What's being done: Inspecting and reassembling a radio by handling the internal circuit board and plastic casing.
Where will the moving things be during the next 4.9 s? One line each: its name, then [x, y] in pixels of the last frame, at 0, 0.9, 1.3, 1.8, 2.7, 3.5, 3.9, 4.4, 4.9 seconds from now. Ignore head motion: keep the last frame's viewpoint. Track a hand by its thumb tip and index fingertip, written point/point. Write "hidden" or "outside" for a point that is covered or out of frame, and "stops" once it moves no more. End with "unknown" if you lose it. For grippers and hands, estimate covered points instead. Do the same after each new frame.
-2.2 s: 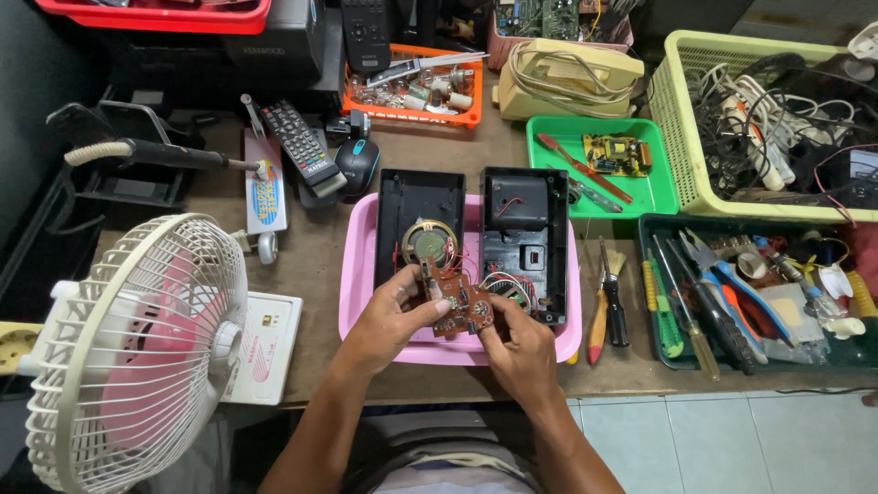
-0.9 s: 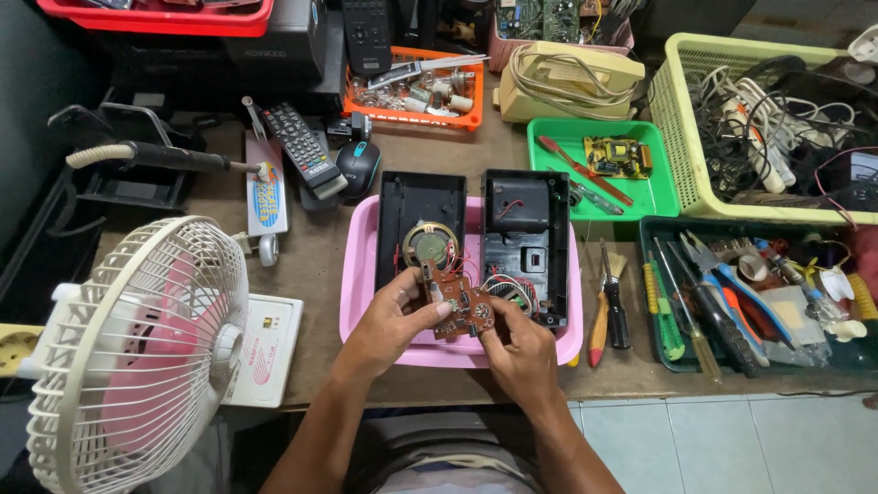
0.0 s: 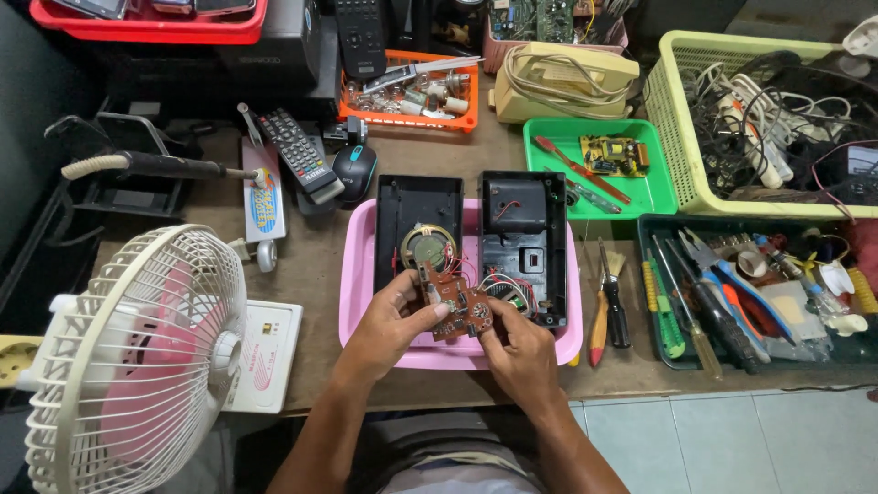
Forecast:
brown radio circuit board: [458, 306] [457, 305] [459, 306] [458, 305] [465, 301] [470, 300] [471, 301] [469, 297] [473, 293]
left hand: [455, 306]/[448, 289] [453, 304]/[445, 288] [454, 305]/[446, 289] [451, 303]/[444, 287] [456, 295]/[451, 284] [458, 297]/[454, 280] [459, 298]/[451, 284] [459, 291]/[450, 280] [464, 286]/[455, 272]
right hand: [485, 322]/[481, 304] [485, 317]/[481, 301] [480, 322]/[480, 308] [486, 320]/[480, 304] [494, 316]/[488, 297] [499, 312]/[491, 294] [496, 308]/[494, 299] [498, 307]/[490, 289] [504, 306]/[494, 290]

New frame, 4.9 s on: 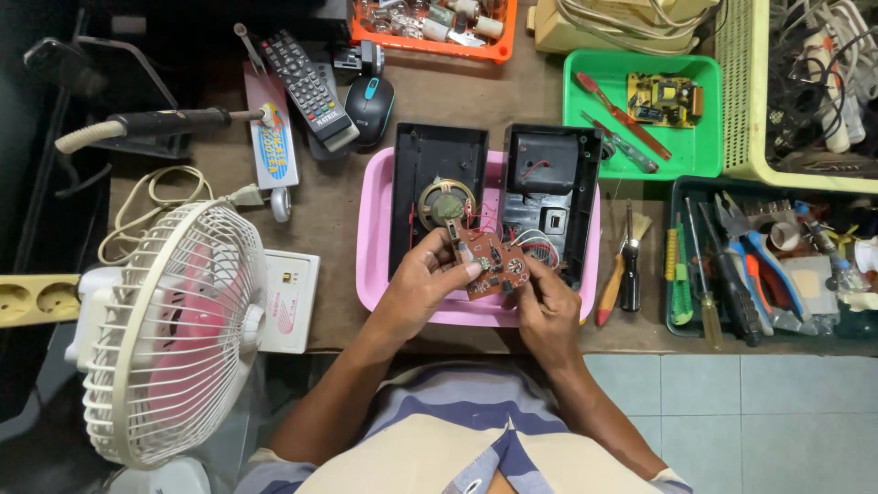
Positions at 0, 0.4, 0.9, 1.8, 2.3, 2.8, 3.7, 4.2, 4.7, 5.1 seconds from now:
left hand: [483, 265]/[475, 246] [486, 260]/[480, 238] [481, 262]/[475, 244] [463, 266]/[479, 251] [463, 266]/[481, 252] [469, 260]/[484, 242] [470, 269]/[483, 255] [478, 271]/[484, 238] [470, 275]/[479, 246] [472, 276]/[478, 241]
right hand: [520, 275]/[513, 259] [521, 274]/[513, 261] [514, 277]/[513, 257] [513, 278]/[516, 262] [515, 272]/[511, 261] [519, 271]/[513, 259] [536, 276]/[519, 263] [539, 273]/[522, 261] [528, 275]/[516, 271] [532, 271]/[520, 272]

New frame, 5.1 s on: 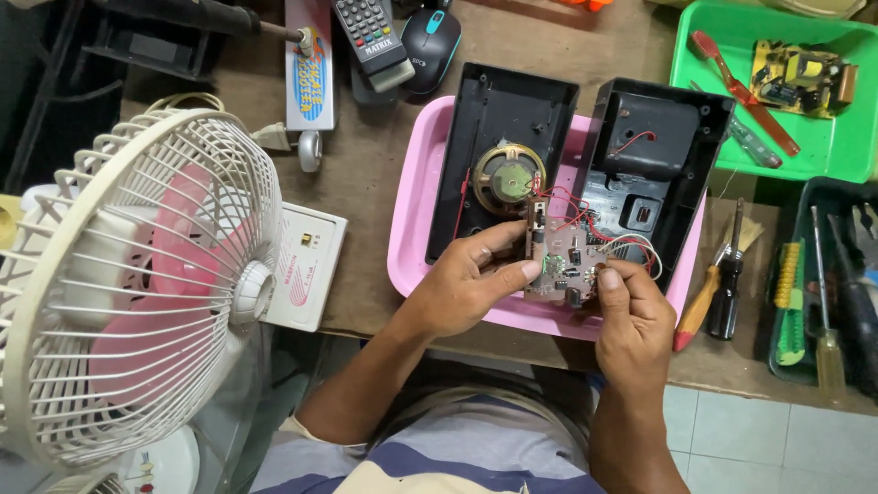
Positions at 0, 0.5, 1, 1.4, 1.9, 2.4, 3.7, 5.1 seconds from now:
brown radio circuit board: [564, 259] [584, 262] [599, 260] [598, 260] [609, 265] [608, 265] [545, 252] [544, 256]
left hand: [544, 268]/[554, 224] [537, 285]/[558, 230] [563, 293]/[565, 229] [573, 297]/[573, 232] [581, 296]/[580, 246] [580, 303]/[577, 239] [533, 250]/[535, 227] [532, 253]/[533, 235]
right hand: [612, 273]/[594, 272] [628, 268]/[601, 260] [637, 265]/[607, 260] [633, 270]/[596, 260] [620, 271]/[593, 269] [618, 269]/[594, 272] [572, 282]/[568, 265] [565, 282]/[565, 277]

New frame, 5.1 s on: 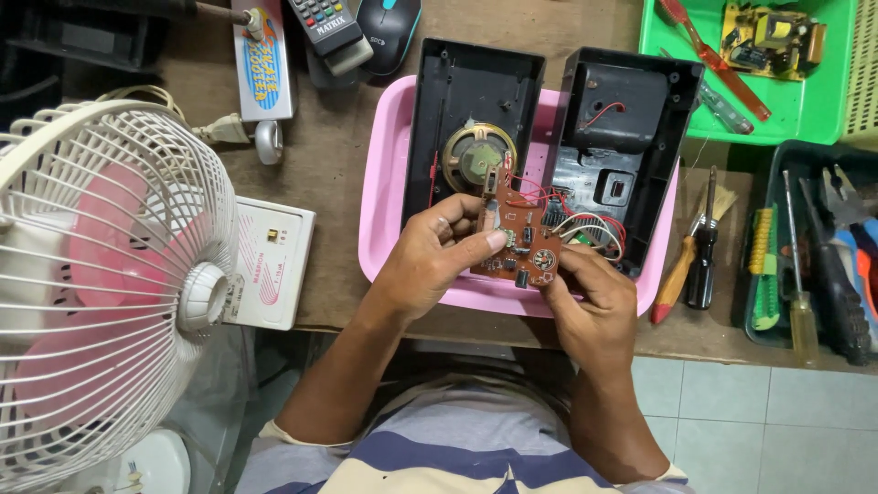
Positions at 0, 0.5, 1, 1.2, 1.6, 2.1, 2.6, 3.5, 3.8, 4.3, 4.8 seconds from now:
right hand: [541, 263]/[540, 259] [533, 263]/[545, 258] [537, 265]/[549, 253] [538, 262]/[546, 253] [546, 262]/[560, 251] [550, 258]/[563, 246] [544, 259]/[562, 245] [543, 259]/[554, 250] stops

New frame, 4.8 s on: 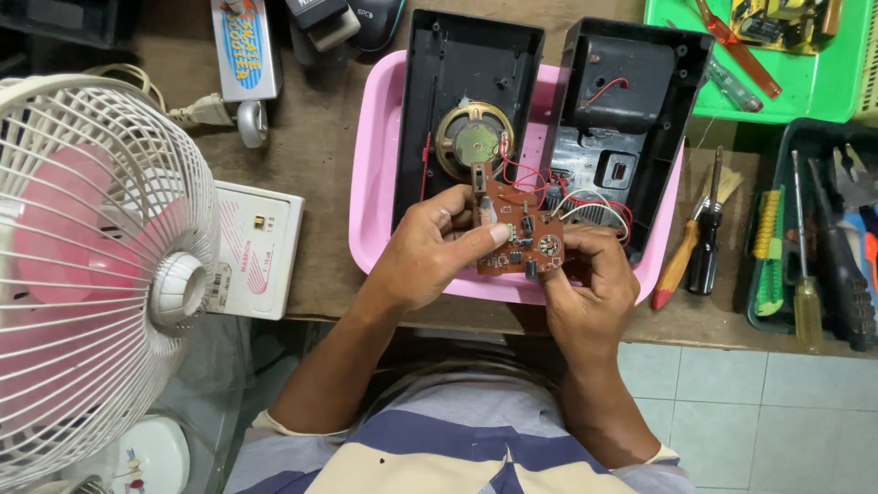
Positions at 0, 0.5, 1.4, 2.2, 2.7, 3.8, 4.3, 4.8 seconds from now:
right hand: [540, 242]/[557, 241] [542, 242]/[558, 237] [543, 241]/[556, 245] [546, 241]/[557, 242] [551, 243]/[552, 232] stops

